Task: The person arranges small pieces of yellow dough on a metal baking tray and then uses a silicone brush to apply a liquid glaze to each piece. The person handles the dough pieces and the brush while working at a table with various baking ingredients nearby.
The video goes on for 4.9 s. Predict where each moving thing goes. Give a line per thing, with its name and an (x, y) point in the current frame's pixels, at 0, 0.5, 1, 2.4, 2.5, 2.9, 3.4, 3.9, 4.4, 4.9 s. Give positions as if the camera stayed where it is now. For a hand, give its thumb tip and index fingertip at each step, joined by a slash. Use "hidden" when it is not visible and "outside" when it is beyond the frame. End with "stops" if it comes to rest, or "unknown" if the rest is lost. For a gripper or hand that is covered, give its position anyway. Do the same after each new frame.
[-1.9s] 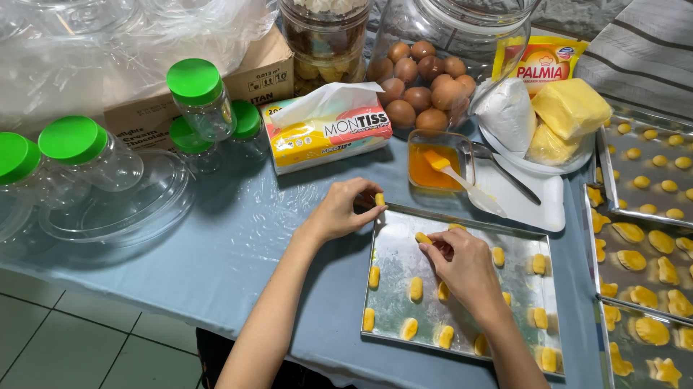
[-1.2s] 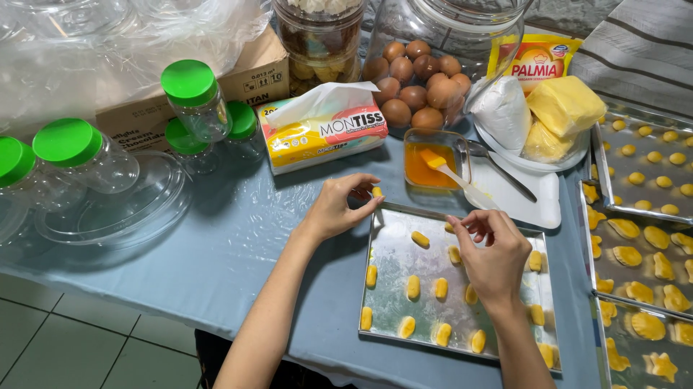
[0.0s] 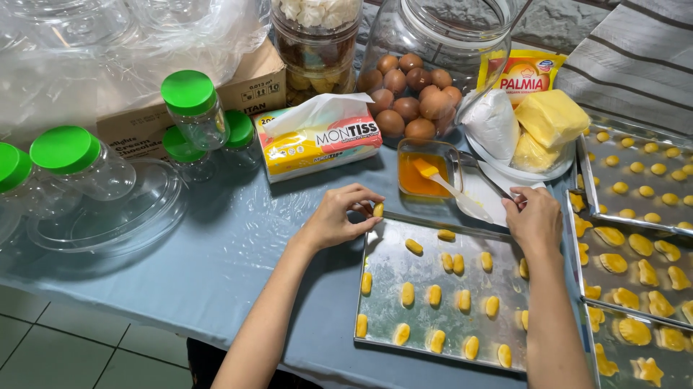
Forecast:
metal spoon: (494, 184) (502, 178) (471, 218) (434, 219) (429, 222) (434, 221) (529, 196) (532, 199) (423, 236) (425, 233)
oblong yellow dough piece: (378, 211) (378, 211) (380, 210) (382, 216) (381, 218) (383, 217) (376, 231) (373, 232) stops
left hand: (379, 219)/(383, 202) (377, 221)/(383, 199) (379, 222)/(382, 200) (378, 230)/(379, 210) (378, 231)/(379, 209) (381, 229)/(381, 209) (376, 243)/(370, 227) (374, 243)/(364, 226) stops
right hand: (507, 201)/(511, 192) (526, 194)/(522, 195) (494, 225)/(491, 239) (460, 231)/(458, 241) (455, 233)/(453, 244) (460, 232)/(457, 244) (550, 220)/(545, 219) (555, 223)/(553, 224) (444, 240)/(441, 244) (448, 240)/(446, 245)

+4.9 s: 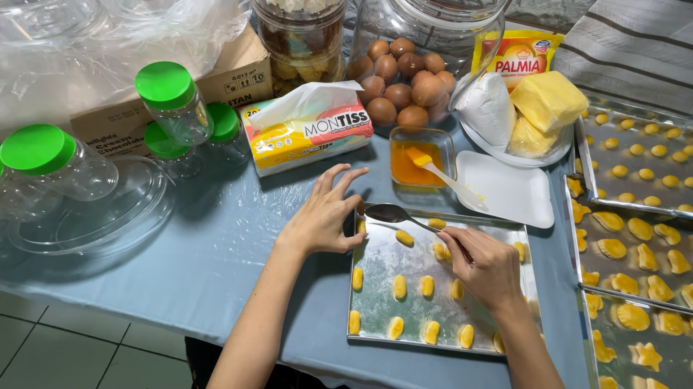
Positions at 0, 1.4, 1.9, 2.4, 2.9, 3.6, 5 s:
metal spoon: (418, 225) (537, 215) (527, 220) (532, 222) (536, 233) stops
left hand: (363, 238)/(358, 216) (360, 226)/(357, 205) (360, 203)/(361, 194) (372, 206)/(386, 188) (328, 199)/(326, 169) (293, 202)/(298, 172) (312, 259)/(315, 221)
right hand: (442, 232)/(441, 236) (558, 227)/(560, 238) (547, 229)/(558, 245) (550, 227)/(562, 240) (573, 224)/(584, 227) (540, 220)/(548, 230) (367, 330)/(374, 325)

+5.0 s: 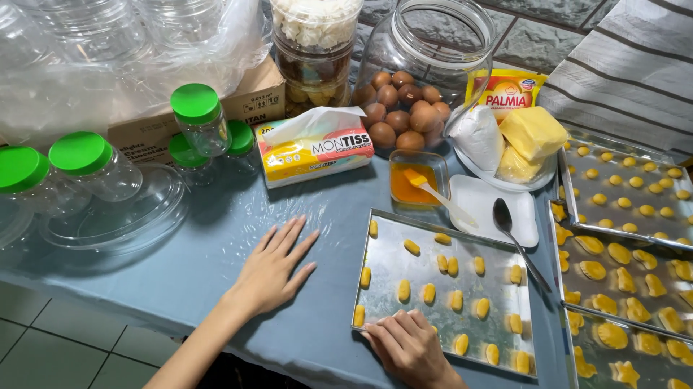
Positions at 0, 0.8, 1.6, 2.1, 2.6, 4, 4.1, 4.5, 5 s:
left hand: (314, 266)/(318, 230) (238, 280)/(226, 236) (163, 237)/(191, 232) (159, 233)/(187, 228) (297, 349)/(324, 352) (307, 361)/(321, 368) (283, 385)/(305, 387) (341, 197)/(347, 201) (362, 192)/(374, 195)
right hand: (363, 333)/(369, 328) (352, 325)/(355, 304) (231, 272)/(248, 239) (226, 325)/(214, 280) (338, 382)/outside (420, 255)/(409, 250) (419, 252)/(408, 246) (375, 287)/(377, 260) (480, 244)/(486, 235)

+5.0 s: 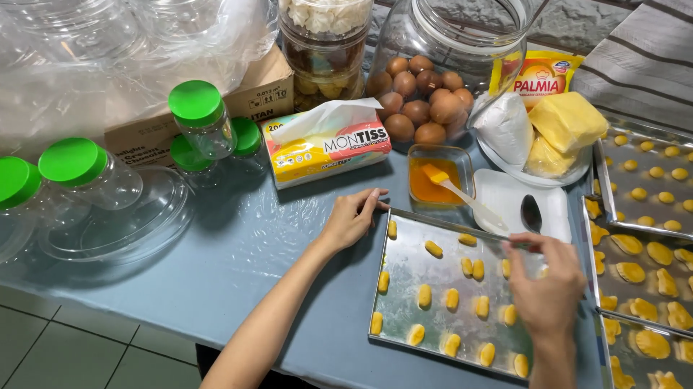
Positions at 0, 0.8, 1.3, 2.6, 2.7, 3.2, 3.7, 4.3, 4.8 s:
silicone pastry brush: (463, 197) (469, 186) (475, 204) (463, 197) stops
right hand: (507, 250)/(514, 240) (492, 196)/(488, 190) (506, 226)/(487, 209) outside/(320, 370) outside outside outside/(320, 374) outside/(305, 382) (344, 331)/(336, 322)

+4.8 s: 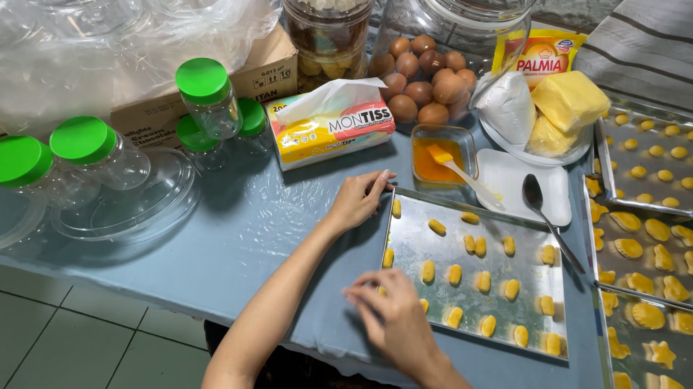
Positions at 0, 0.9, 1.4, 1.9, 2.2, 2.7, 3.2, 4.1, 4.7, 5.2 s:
metal baking tray of oblong dough pieces: (471, 269) (476, 284) (475, 283) (475, 283) (465, 269) stops
left hand: (386, 176)/(397, 180) (372, 164)/(390, 169) (370, 162)/(391, 170) (368, 162)/(387, 166) (372, 164)/(391, 168) (380, 171)/(392, 170) (385, 183)/(392, 170) stops
right hand: (349, 308)/(341, 300) (359, 256)/(373, 223) (370, 221)/(378, 204) (422, 215)/(421, 208) (419, 199)/(420, 196) (408, 236)/(393, 232) (408, 245)/(414, 243) (381, 272)/(372, 276) (426, 234)/(428, 231) (389, 270)/(402, 261)

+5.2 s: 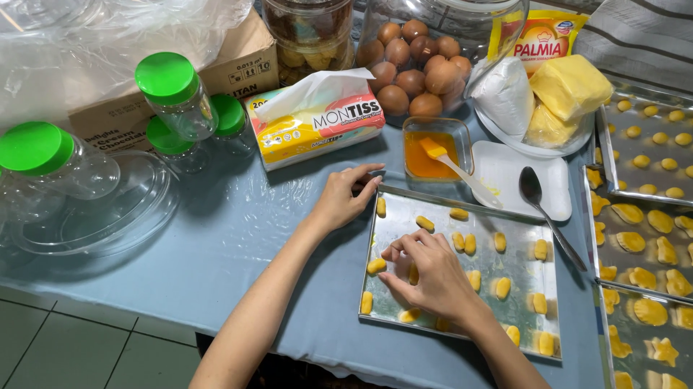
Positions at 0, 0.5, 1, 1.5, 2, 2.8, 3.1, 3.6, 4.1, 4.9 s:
silicone pastry brush: (461, 173) (461, 173) (461, 173) (461, 173) (461, 172) (496, 177) (498, 182) (502, 182) (512, 174) (512, 178)
left hand: (377, 179)/(383, 165) (379, 181)/(385, 168) (379, 181)/(385, 168) (379, 181)/(385, 167) (393, 206)/(392, 175) (386, 218)/(384, 199) (385, 220)/(382, 201) (386, 217)/(379, 199) (393, 204)/(386, 174) (385, 195)/(385, 173)
right hand: (383, 274)/(395, 264) (382, 278)/(383, 265) (382, 276)/(386, 257) (376, 275)/(391, 256) (489, 205)/(481, 187) (532, 184)/(521, 185) (528, 188)/(517, 189) (548, 202)/(536, 188) (562, 190)/(555, 185) (564, 188)/(558, 187)

